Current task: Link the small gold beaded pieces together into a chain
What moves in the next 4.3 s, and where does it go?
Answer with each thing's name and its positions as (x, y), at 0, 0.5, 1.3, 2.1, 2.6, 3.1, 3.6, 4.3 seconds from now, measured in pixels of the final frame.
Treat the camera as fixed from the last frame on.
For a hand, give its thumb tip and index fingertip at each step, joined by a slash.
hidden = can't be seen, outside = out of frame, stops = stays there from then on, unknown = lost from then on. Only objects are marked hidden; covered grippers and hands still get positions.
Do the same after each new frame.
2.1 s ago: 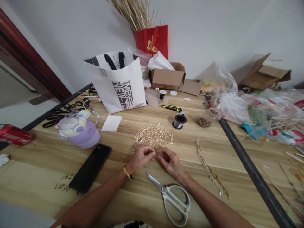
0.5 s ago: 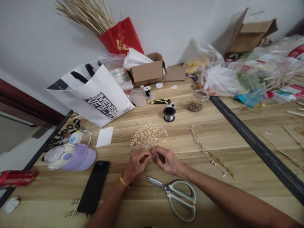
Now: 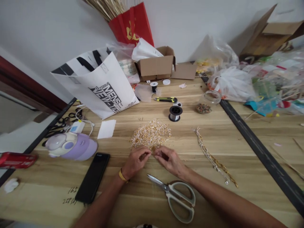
short gold beaded chain: (153, 155) (153, 156) (153, 156) (158, 159) (161, 164) stops
left hand: (151, 154)/(152, 155) (151, 156)/(152, 158) (151, 155)/(152, 157) (145, 147)/(146, 148) (146, 152)/(147, 155) (148, 151)/(149, 155) stops

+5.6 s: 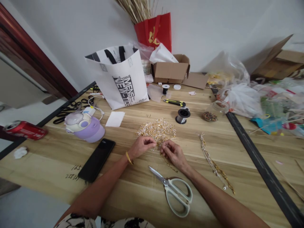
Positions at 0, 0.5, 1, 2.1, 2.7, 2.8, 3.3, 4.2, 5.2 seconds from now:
short gold beaded chain: (165, 160) (165, 160) (166, 161) (162, 154) stops

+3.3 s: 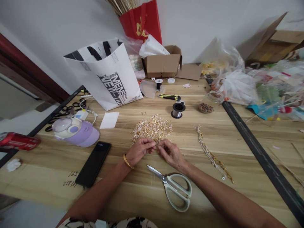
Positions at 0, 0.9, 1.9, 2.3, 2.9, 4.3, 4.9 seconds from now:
left hand: (157, 145)/(156, 146) (157, 144)/(155, 145) (156, 144)/(155, 145) (157, 144)/(155, 145) (158, 146)/(157, 147) (144, 138)/(146, 139) (149, 142)/(150, 141)

